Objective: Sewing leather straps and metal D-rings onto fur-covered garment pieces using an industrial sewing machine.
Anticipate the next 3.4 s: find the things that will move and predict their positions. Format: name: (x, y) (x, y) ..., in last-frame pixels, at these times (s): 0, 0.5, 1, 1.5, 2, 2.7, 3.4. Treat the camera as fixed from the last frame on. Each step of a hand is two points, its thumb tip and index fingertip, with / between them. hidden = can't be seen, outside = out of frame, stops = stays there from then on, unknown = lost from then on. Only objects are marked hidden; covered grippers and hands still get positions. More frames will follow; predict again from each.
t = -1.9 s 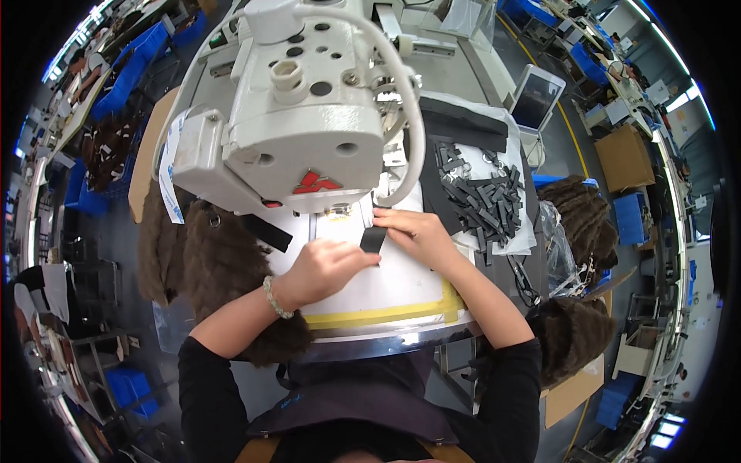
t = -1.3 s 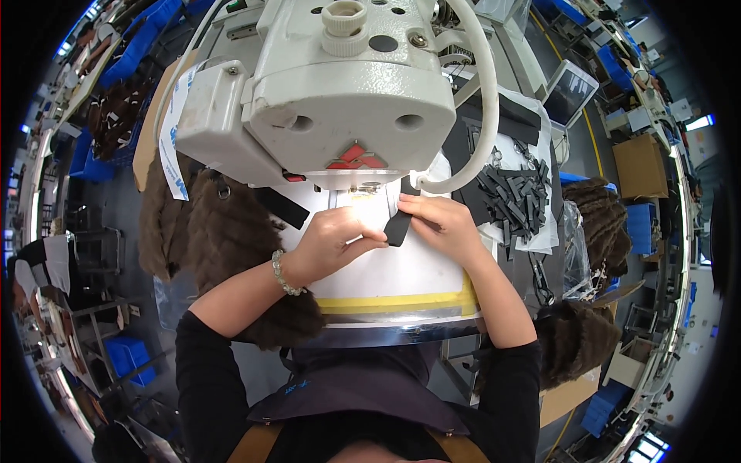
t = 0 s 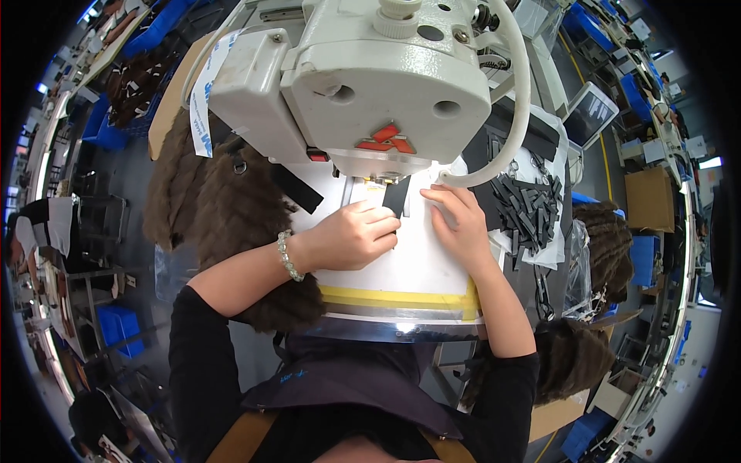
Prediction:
short black leather strap: (395, 198) (384, 183) stops
left hand: (379, 242)/(382, 237) (377, 223)/(383, 212) (387, 238)/(390, 210) stops

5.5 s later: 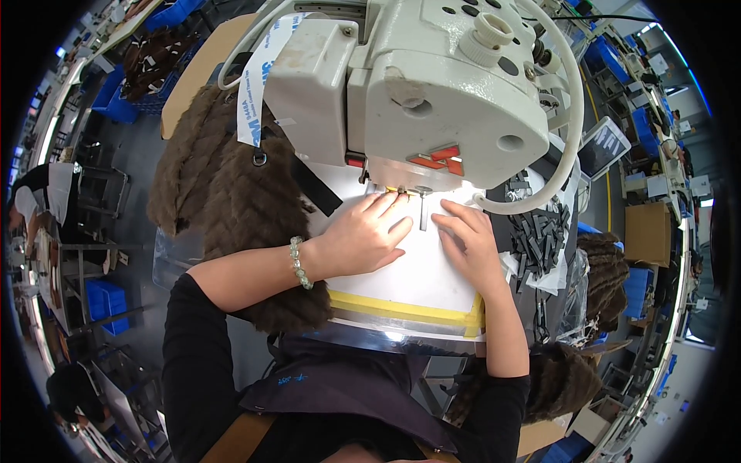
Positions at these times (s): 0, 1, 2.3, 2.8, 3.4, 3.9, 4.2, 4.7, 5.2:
brown fur panel with black backing: hidden hidden (620, 278) (665, 327) (529, 351) (422, 323) (390, 301) (384, 307) (355, 317)
left hand: (399, 252)/(408, 219) (382, 267)/(401, 251) (388, 265)/(397, 261) (392, 271)/(400, 267) (412, 278)/(434, 264) (427, 265)/(444, 246) (405, 276)/(443, 237) (397, 282)/(429, 254) (362, 259)/(359, 260)

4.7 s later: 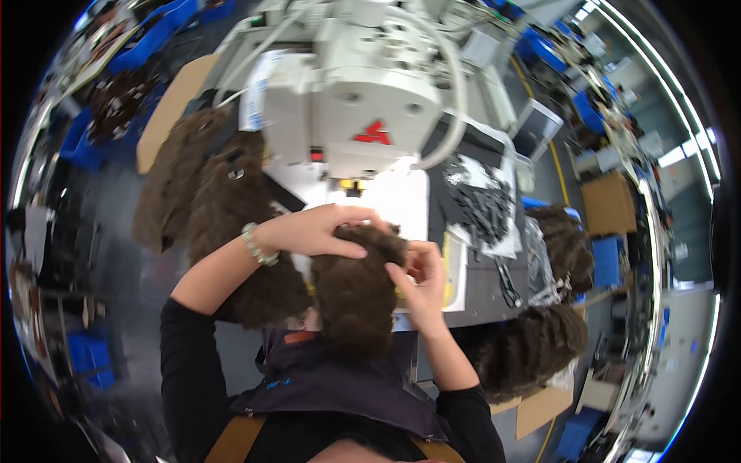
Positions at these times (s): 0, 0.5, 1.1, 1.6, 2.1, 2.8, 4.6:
brown fur panel with black backing: (357, 287) (332, 300) (380, 281) (423, 282) (390, 316) (396, 303) (345, 294)
brown fur panel with black backing: hidden (343, 246) (210, 227) (216, 220) stops
left hand: (363, 259)/(386, 233) (330, 247)/(328, 250) (160, 179)/(159, 177) (353, 318)/(368, 260) (358, 311)/(371, 296) (364, 283)/(368, 278) (336, 261)/(340, 243)
right hand: (386, 267)/(402, 250) (354, 281)/(364, 269) (442, 274)/(450, 257) (467, 314)/(485, 287) (409, 376)/(413, 363) (406, 382)/(399, 374) (363, 265)/(364, 262)

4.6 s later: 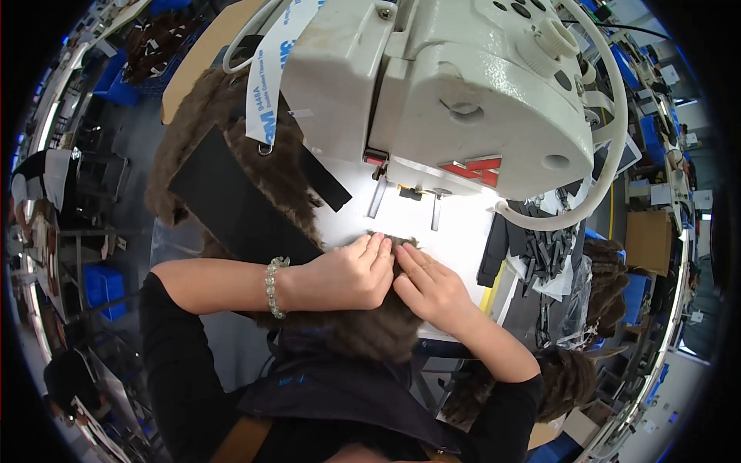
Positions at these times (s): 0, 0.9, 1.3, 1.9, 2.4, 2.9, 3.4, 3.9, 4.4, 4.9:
brown fur panel with black backing: (376, 307) (387, 284) (389, 281) stops
left hand: (373, 267)/(383, 247) (385, 219)/(393, 211) (382, 210)/(387, 206) (382, 211)/(378, 215) (382, 211)/(377, 214) (375, 202)/(385, 190) (375, 214)/(379, 207) stops
right hand: (404, 277)/(405, 275) (421, 244)/(425, 235) (424, 236)/(427, 226) (425, 232)/(426, 224) (425, 232)/(427, 223) (437, 224)/(431, 207) stops

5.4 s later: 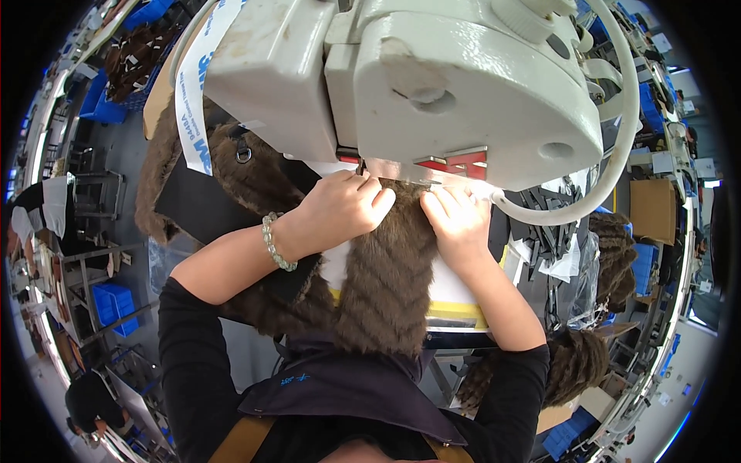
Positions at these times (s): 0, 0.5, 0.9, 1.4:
left hand: (368, 202)/(368, 200) (352, 233)/(359, 220) (408, 240)/(433, 221) (398, 234)/(417, 221)
right hand: (427, 212)/(426, 200) (423, 251)/(408, 226) (415, 264)/(403, 241) (403, 280)/(387, 260)

